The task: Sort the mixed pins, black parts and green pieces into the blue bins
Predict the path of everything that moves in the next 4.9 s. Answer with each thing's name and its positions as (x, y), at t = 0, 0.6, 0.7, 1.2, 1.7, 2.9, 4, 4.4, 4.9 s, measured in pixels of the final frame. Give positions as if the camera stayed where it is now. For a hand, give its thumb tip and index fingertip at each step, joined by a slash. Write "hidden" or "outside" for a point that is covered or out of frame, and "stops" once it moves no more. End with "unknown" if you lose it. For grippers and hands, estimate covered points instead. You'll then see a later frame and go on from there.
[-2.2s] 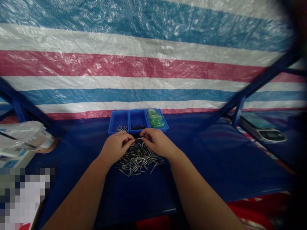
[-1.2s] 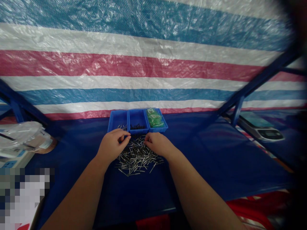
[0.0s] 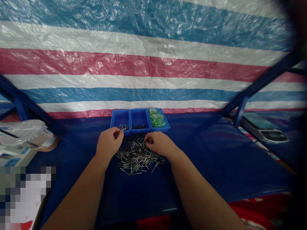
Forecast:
silver metal pin: hidden (139, 141) (139, 140) (125, 127) hidden hidden hidden hidden hidden
left hand: (122, 131)/(120, 136) (137, 142)/(138, 143) (136, 142)/(137, 144) (124, 129)/(122, 134) (122, 129)/(119, 131) (123, 130)/(123, 132) (120, 128)/(121, 128) (118, 128)/(118, 128) (124, 132)/(123, 129)
right hand: (149, 144)/(146, 143) (145, 140)/(143, 142) (144, 139)/(142, 141) (148, 140)/(145, 141) (149, 140)/(145, 140) (151, 142)/(149, 142) (152, 141)/(150, 140) (151, 141)/(150, 142) (148, 137)/(147, 139)

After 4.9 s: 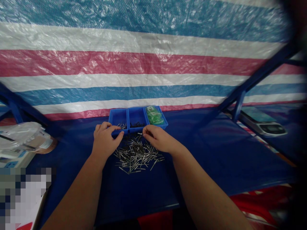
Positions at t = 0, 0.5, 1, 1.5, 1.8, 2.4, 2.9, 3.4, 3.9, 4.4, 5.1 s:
silver metal pin: (141, 134) (137, 138) (120, 125) hidden hidden hidden hidden hidden hidden hidden hidden
silver metal pin: hidden hidden hidden hidden hidden (137, 136) (122, 125) hidden hidden hidden hidden
silver metal pin: hidden hidden hidden hidden hidden hidden (141, 131) (141, 133) (135, 134) (118, 127) hidden
left hand: (122, 131)/(120, 128) (136, 139)/(137, 138) (117, 126)/(118, 124) (116, 128)/(117, 128) (118, 129)/(118, 128) (134, 138)/(135, 138) (118, 127)/(118, 128) (120, 130)/(120, 128) (130, 135)/(129, 137) (116, 127)/(114, 131) (136, 141)/(138, 140)
right hand: (145, 135)/(144, 138) (142, 138)/(141, 140) (152, 136)/(150, 136) (151, 137)/(148, 135) (150, 138)/(148, 138) (143, 137)/(142, 139) (146, 131)/(144, 133) (146, 133)/(145, 135) (141, 135)/(140, 136) (151, 136)/(148, 133) (141, 140)/(139, 141)

